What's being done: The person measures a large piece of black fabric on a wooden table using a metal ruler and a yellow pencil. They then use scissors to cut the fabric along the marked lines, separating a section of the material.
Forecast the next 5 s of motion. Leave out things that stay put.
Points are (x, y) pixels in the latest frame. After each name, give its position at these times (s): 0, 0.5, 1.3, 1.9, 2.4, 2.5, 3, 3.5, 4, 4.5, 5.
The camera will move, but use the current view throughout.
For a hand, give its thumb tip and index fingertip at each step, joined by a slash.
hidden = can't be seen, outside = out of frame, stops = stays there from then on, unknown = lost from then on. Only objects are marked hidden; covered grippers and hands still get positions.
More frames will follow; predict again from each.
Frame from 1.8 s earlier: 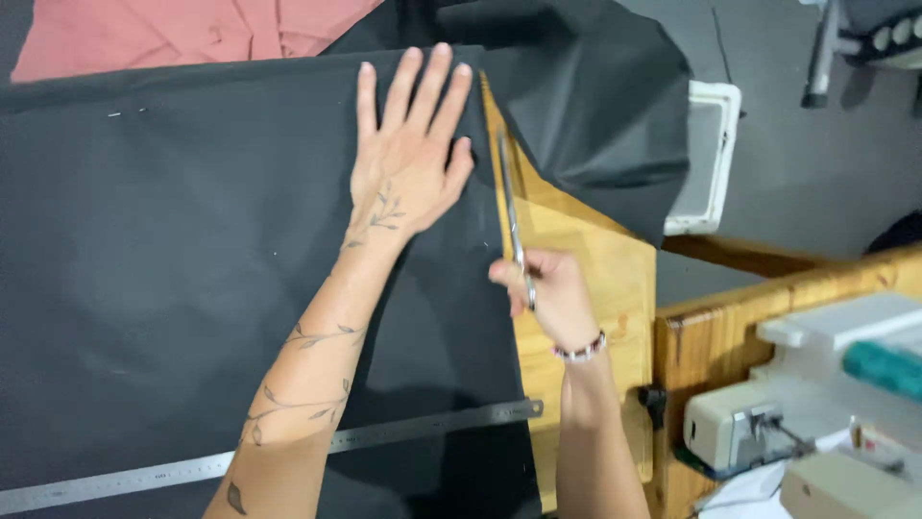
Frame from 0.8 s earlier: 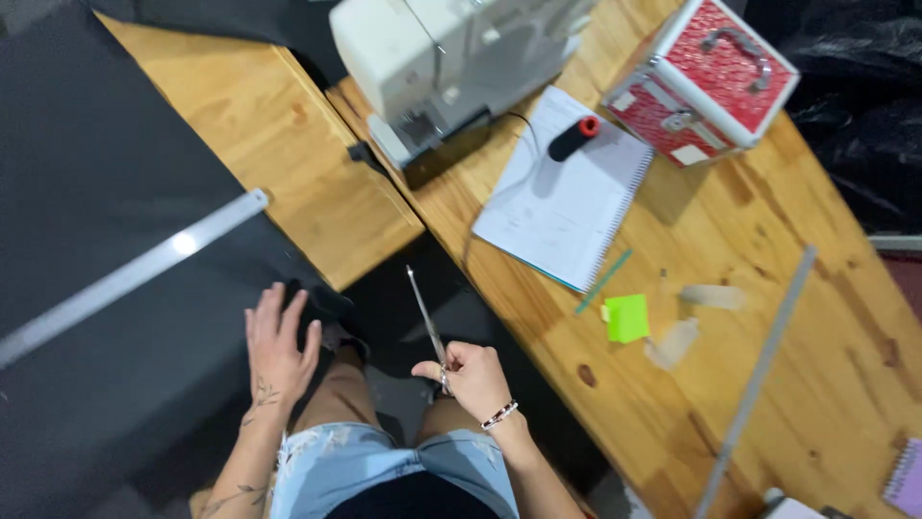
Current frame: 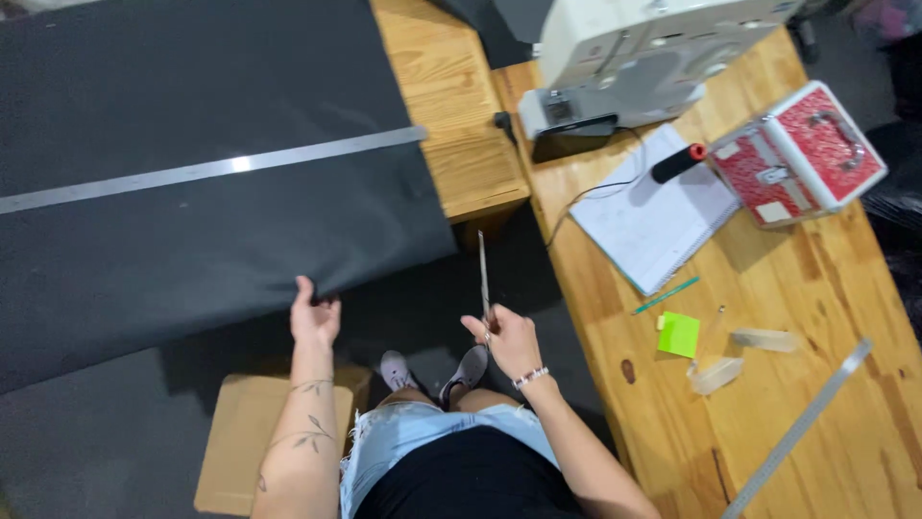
metal scissors: (486, 293) (362, 256) (249, 166) outside outside outside outside outside outside outside outside
large black fabric: (216, 166) (193, 147) (193, 147) (193, 147) (193, 147) (193, 147) (193, 147) (193, 147) (112, 196) (95, 191) (97, 196)
left hand: (302, 270)/(314, 279) (334, 323)/(348, 326) (153, 309)/(166, 303) outside outside outside outside outside outside outside outside
right hand: (464, 318)/(485, 333) (344, 287)/(369, 299) (243, 194)/(273, 203) outside outside outside outside outside outside outside outside

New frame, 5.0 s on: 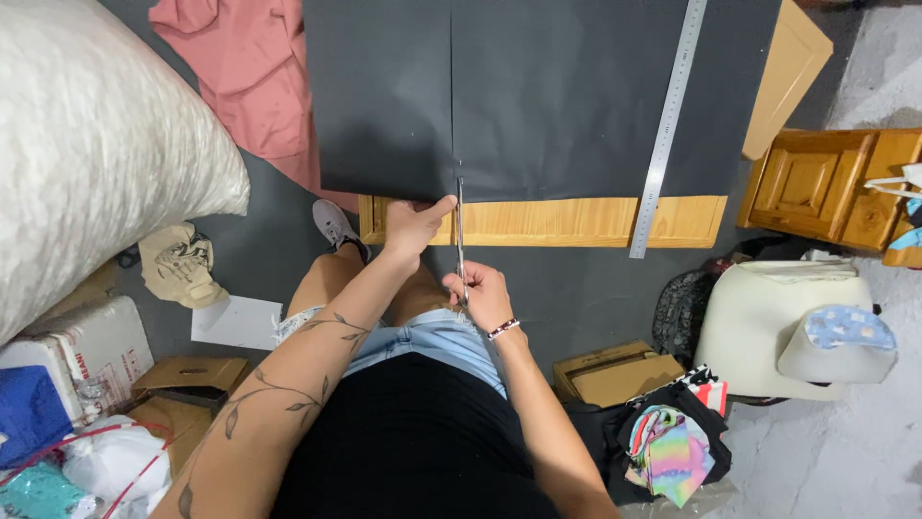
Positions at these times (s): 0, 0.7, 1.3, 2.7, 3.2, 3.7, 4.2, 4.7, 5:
metal scissors: (461, 248) (458, 242) (459, 228) (454, 205) (453, 204) (545, 210) (590, 135) stops
large black fabric: (536, 98) (535, 104) (537, 103) (537, 84) (535, 86) (540, 77) (493, 41) stops
left hand: (454, 201)/(442, 204) (457, 197)/(444, 194) (454, 198)/(441, 199) (444, 212)/(436, 210) (443, 220)/(435, 211) (434, 210)/(422, 209) (466, 251)/(462, 257) (475, 268)/(484, 215) (463, 268)/(481, 220)
right hand: (438, 275)/(452, 297) (435, 270)/(451, 291) (433, 262)/(451, 284) (430, 236)/(446, 263) (428, 232)/(448, 257) (536, 244)/(551, 262) (589, 186)/(623, 148) (517, 201)/(510, 179) (517, 200)/(507, 180)

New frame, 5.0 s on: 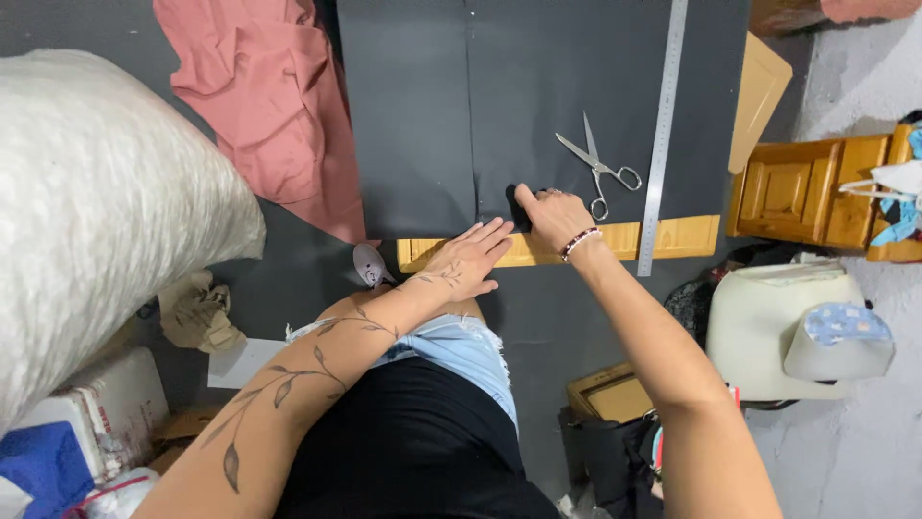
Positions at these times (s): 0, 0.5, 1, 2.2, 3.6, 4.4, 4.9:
large black fabric: (540, 112) (540, 112) (598, 22) outside outside stops
left hand: (495, 286)/(507, 241) (513, 261)/(516, 235) (530, 256)/(536, 223) (528, 252)/(524, 234) (532, 157)/(507, 131) (532, 158)/(510, 128) (533, 149)/(511, 120)
right hand: (538, 221)/(528, 204) (529, 211)/(527, 197) (537, 215)/(539, 206) (533, 218)/(527, 215) (486, 93)/(488, 93) (485, 104)/(490, 100) (486, 112)/(485, 89)

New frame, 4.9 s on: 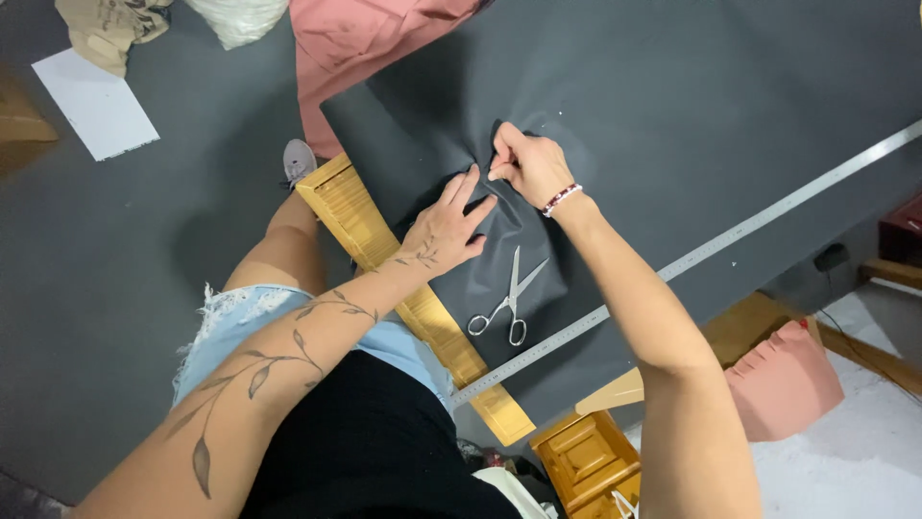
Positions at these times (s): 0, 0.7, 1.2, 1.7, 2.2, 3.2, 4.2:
metal scissors: (511, 298) (511, 298) (512, 303) (380, 269) (385, 236) (404, 223) (417, 215)
large black fabric: (619, 151) (624, 175) (563, 221) (520, 226) (532, 211) (534, 214) (538, 215)
left hand: (482, 236)/(492, 199) (435, 242)/(454, 209) (387, 233)/(394, 225) (384, 185)/(387, 181) (373, 204)/(373, 201) (369, 220)/(365, 214) (362, 218)/(360, 212)
right hand: (486, 174)/(503, 160) (491, 309)/(533, 312) (494, 328)/(506, 325) (335, 285)/(348, 299) (352, 239)/(332, 259) (363, 219)/(352, 250) (382, 208)/(365, 241)

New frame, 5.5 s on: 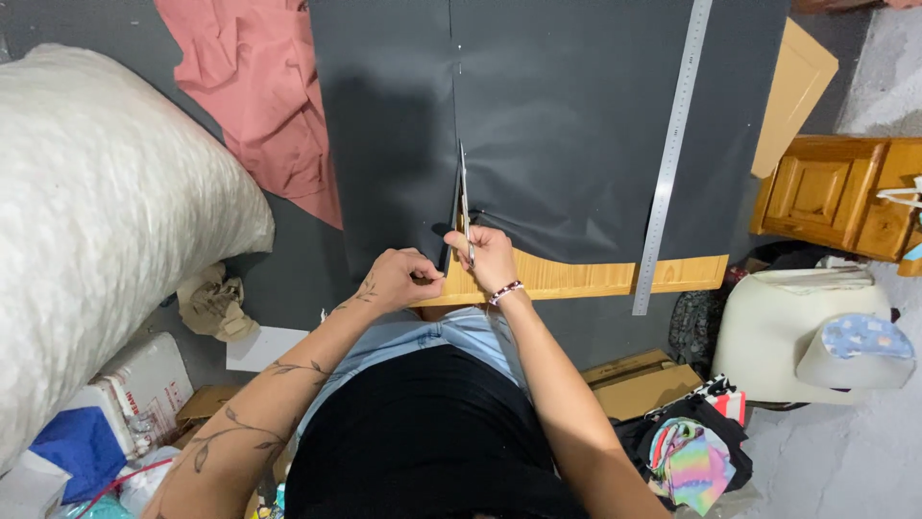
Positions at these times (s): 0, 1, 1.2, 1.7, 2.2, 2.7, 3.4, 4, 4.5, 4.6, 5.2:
metal scissors: (467, 209) (468, 191) (466, 191) (466, 189) (463, 175) (461, 153) (461, 130) (461, 123) (575, 161) stops
large black fabric: (545, 133) (545, 119) (547, 118) (549, 116) (545, 114) (545, 114) (548, 108) (548, 108) (536, 113) (536, 118) (537, 127)
left hand: (443, 287)/(438, 282) (429, 292)/(425, 289) (435, 294)/(431, 294) (438, 294)/(435, 293) (437, 297)/(434, 295) (437, 299)/(433, 297) (437, 302)/(433, 300) (438, 299)/(435, 297) (424, 287)/(409, 289) (432, 296)/(408, 299) (474, 275)/(470, 269)
right hand: (442, 233)/(462, 261) (456, 216)/(458, 243) (449, 216)/(460, 243) (443, 207)/(459, 239) (440, 195)/(459, 226) (436, 181)/(455, 212) (438, 153)/(456, 186) (436, 150)/(458, 184) (563, 207)/(581, 194) (560, 213)/(572, 193) (470, 264)/(473, 258)

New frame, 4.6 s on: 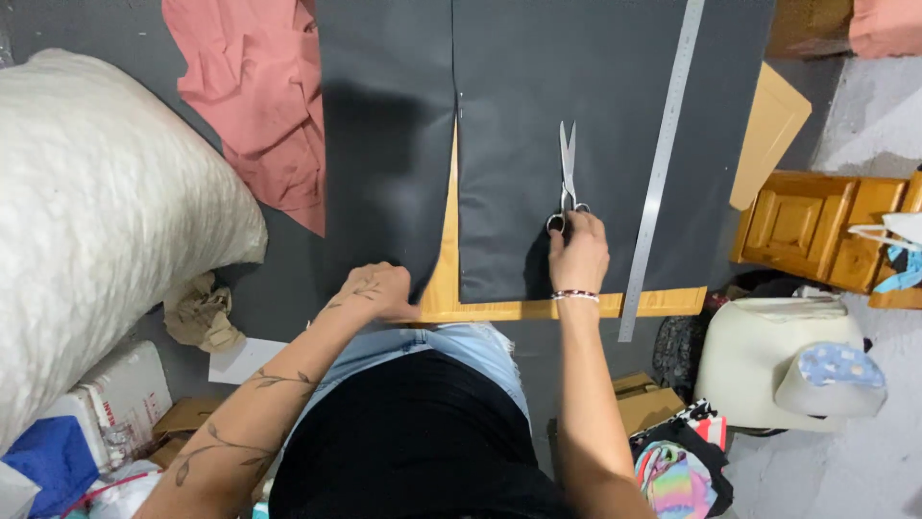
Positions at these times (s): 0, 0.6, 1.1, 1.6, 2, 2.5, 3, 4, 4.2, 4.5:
large black fabric: (533, 148) (533, 156) (556, 89) outside outside outside (564, 4) outside stops
small sewing pin: (461, 111) (461, 111) (461, 111) outside outside outside outside outside outside hidden
left hand: (429, 313)/(406, 315) (470, 293)/(467, 288) (474, 290)/(459, 290) (517, 65)/(493, 22) (512, 63)/(485, 12) (512, 61)/(486, 9) (515, 53)/outside (522, 44)/outside (520, 39)/outside (517, 51)/(484, 1)
right hand: (553, 236)/(565, 218) (468, 283)/(470, 278) (525, 92)/(525, 101) outside outside outside outside outside outside outside

